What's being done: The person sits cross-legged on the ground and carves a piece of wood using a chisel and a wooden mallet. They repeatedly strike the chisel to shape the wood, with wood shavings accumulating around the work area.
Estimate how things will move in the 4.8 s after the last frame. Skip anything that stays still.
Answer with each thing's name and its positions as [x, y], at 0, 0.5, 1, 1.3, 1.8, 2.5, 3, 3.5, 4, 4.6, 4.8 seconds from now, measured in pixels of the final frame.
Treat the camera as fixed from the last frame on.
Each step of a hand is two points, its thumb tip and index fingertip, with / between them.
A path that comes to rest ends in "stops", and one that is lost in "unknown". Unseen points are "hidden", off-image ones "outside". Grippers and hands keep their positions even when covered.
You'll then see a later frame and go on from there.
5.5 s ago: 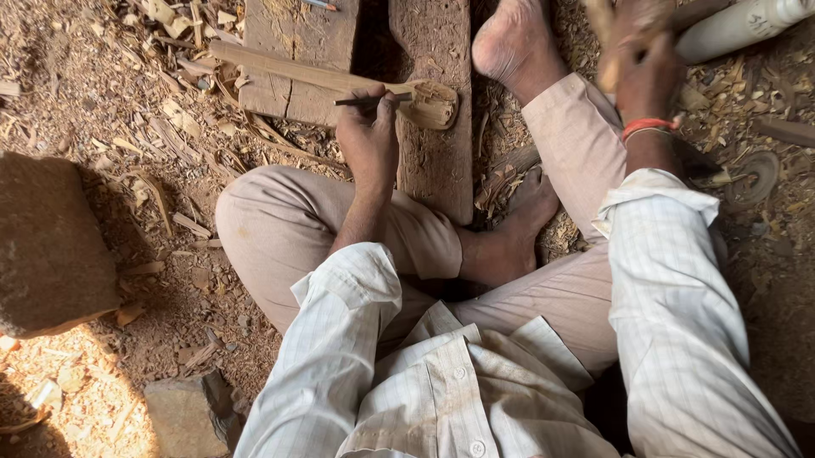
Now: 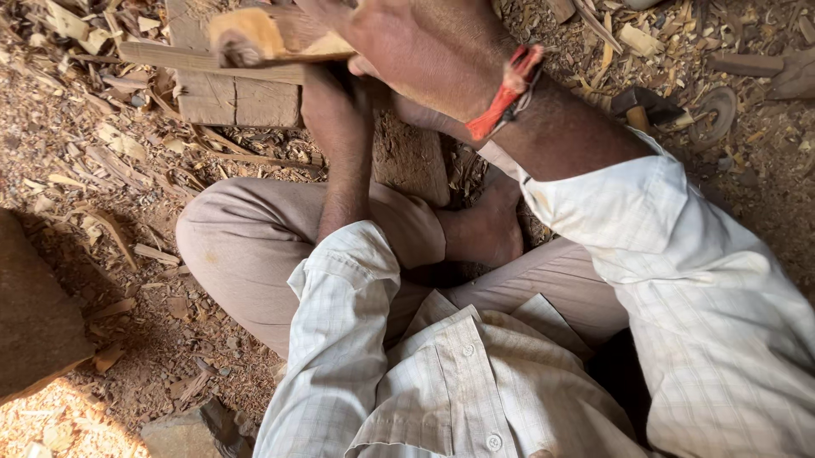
wooden mallet: [306, 34] [253, 18] [318, 42] [318, 41] [288, 19] [494, 51] [364, 36] [316, 28] [303, 30] [334, 34] [388, 20]
thin metal chisel: hidden [315, 50] hidden hidden hidden [317, 61] [333, 58] hidden hidden hidden [363, 60]
left hand: [349, 69]/[323, 56] [353, 66]/[327, 61] [361, 66]/[324, 55] [360, 64]/[329, 56] [368, 70]/[344, 68] [335, 63]/[327, 56] [354, 59]/[331, 53] [364, 61]/[337, 59] [375, 69]/[334, 57] [378, 75]/[361, 79] [366, 73]/[357, 59]
right hand: [344, 59]/outside [344, 76]/[326, 28] [342, 79]/[322, 16] [350, 70]/[332, 8] [340, 70]/outside [490, 82]/[481, 43] [397, 82]/[401, 1] [344, 52]/outside [346, 70]/[331, 21] [369, 73]/outside [408, 51]/outside

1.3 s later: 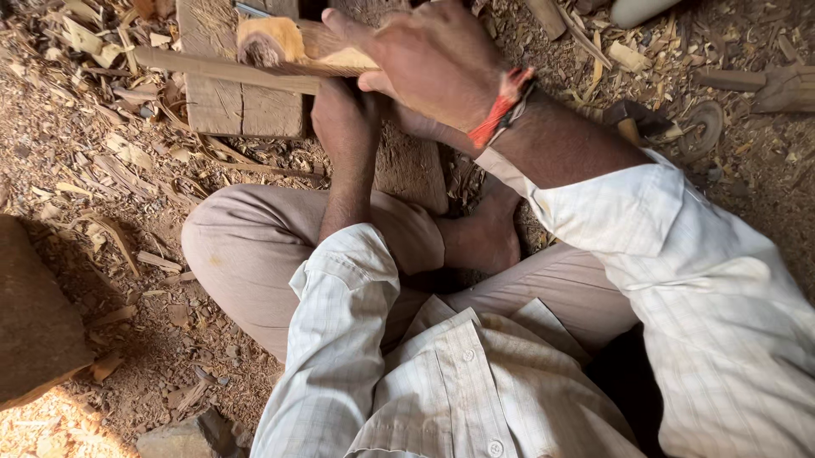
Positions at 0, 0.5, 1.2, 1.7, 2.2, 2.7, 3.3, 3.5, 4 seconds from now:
wooden mallet: [325, 46] [296, 24] [495, 55] [370, 40] [323, 32] [311, 34] [340, 39] [392, 25] [407, 26]
thin metal chisel: hidden hidden [323, 66] [338, 64] hidden hidden hidden [368, 65] [334, 56]
left hand: [365, 69]/[335, 61] [372, 75]/[349, 73] [340, 68]/[332, 61] [359, 65]/[336, 58] [369, 66]/[342, 65] [379, 74]/[339, 63] [382, 80]/[366, 83] [370, 78]/[361, 64] [352, 60]/[338, 55]
right hand: [356, 74]/[339, 14] [346, 73]/[327, 5] [491, 85]/[483, 48] [401, 84]/[405, 7] [350, 55]/[346, 5] [352, 73]/[338, 26] [373, 77]/[361, 3] [411, 55]/[417, 2] [419, 56]/[428, 30]

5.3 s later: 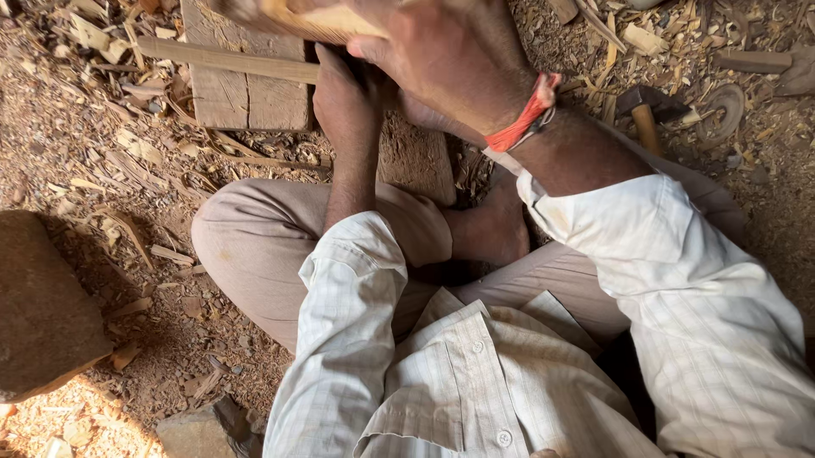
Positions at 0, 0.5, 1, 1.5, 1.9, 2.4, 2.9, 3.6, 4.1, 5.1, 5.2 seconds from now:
wooden mallet: [312, 15] [302, 5] [316, 19] [319, 13] [340, 27] [515, 45] [396, 39] [325, 34] [330, 32] [546, 45] [564, 43]
thin metal chisel: hidden hidden hidden hidden hidden [316, 65] [330, 55] hidden hidden [320, 69] [315, 72]
left hand: [371, 58]/[339, 48] [371, 62]/[334, 41] [378, 60]/[341, 52] [371, 63]/[344, 55] [381, 70]/[360, 70] [337, 59]/[328, 57] [351, 56]/[337, 56] [383, 65]/[341, 46] [376, 66]/[342, 47] [331, 62]/[323, 58] [330, 65]/[323, 65]
right hand: [350, 51]/[352, 14] [355, 56]/[348, 10] [361, 68]/[344, 15] [362, 62]/[354, 4] [372, 68]/outside [524, 71]/[509, 56] [434, 82]/[451, 9] [358, 68]/[361, 17] [365, 67]/outside [574, 66]/[542, 72] [591, 58]/[559, 61]

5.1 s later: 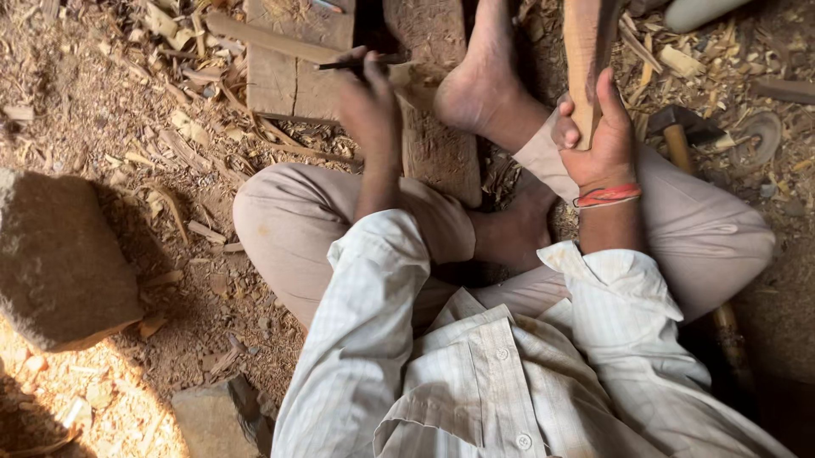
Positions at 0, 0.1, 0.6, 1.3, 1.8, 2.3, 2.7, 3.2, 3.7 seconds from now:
wooden mallet: [588, 51] [606, 50] [540, 57] [370, 27] [361, 19] [339, 20] [351, 14] [420, 21] [390, 20]
left hand: [373, 55]/[364, 52] [371, 59]/[363, 59] [385, 61]/[375, 61] [397, 63]/[375, 55] [396, 70]/[369, 56] [398, 68]/[369, 54] [400, 73]/[374, 59] [386, 62]/[359, 51] [392, 65]/[370, 51]
right hand: [617, 73]/[582, 78] [634, 67]/[600, 69] [553, 71]/[539, 58] [402, 66]/outside [413, 64]/[407, 10] [394, 70]/outside [400, 64]/outside [447, 59]/[460, 41] [406, 64]/outside

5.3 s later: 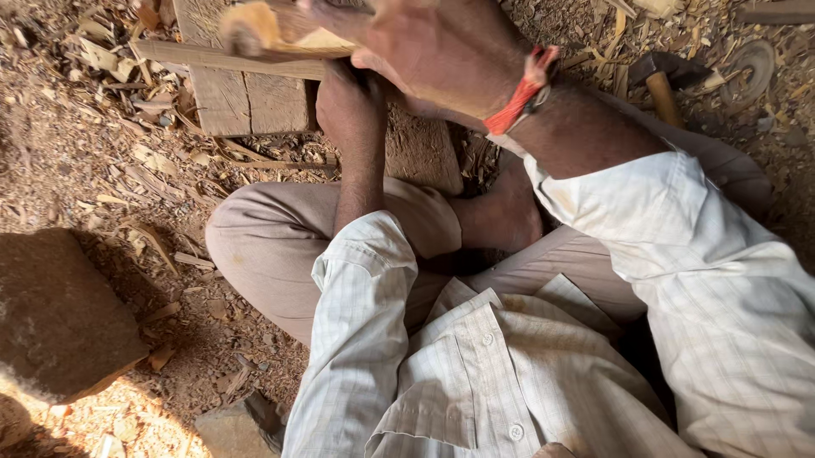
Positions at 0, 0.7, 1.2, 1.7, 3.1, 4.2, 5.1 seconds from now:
wooden mallet: [312, 33] [283, 29] hidden hidden [271, 23] [303, 24] [414, 47]
left hand: [363, 69]/[340, 64] [356, 63]/[336, 64] [361, 64]/[337, 65] [358, 64]/[329, 59] [356, 68]/[337, 65] [366, 65]/[345, 69] [343, 72]/[333, 73]

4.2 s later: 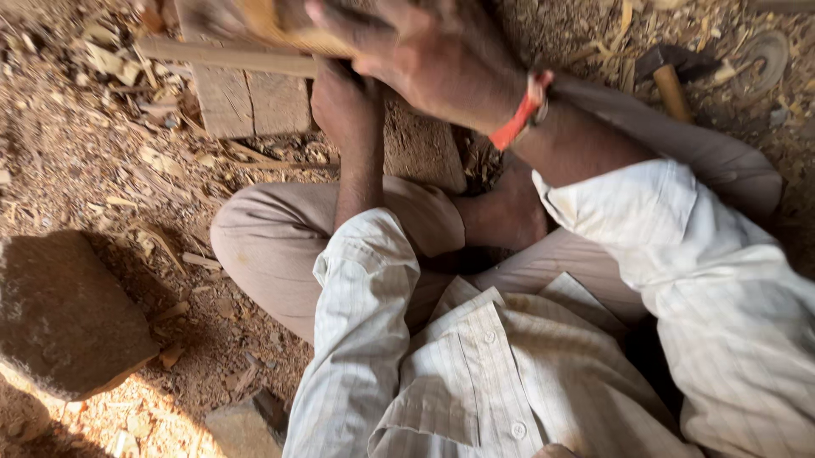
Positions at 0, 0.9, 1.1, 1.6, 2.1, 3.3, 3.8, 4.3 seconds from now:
wooden mallet: [293, 25] [406, 45] [287, 55] [300, 61] [285, 61] hidden [455, 38] [607, 36]
thin metal chisel: hidden [324, 71] hidden hidden hidden hidden [338, 51] [330, 105]
long carved wooden spoon: [285, 64] [285, 64] [285, 64] [285, 64] [285, 64] [285, 64] [285, 64] [323, 142]
left hand: [364, 63]/[343, 67] [341, 70]/[331, 71] [343, 69]/[330, 66] [343, 69]/[331, 66] [343, 69]/[334, 65] [345, 70]/[337, 64] [354, 60]/[350, 49] [332, 96]/[323, 102]
right hand: [353, 65]/outside [432, 87]/[444, 20] [365, 103]/[334, 29] [349, 84]/[299, 44] [350, 84]/[294, 50] unknown

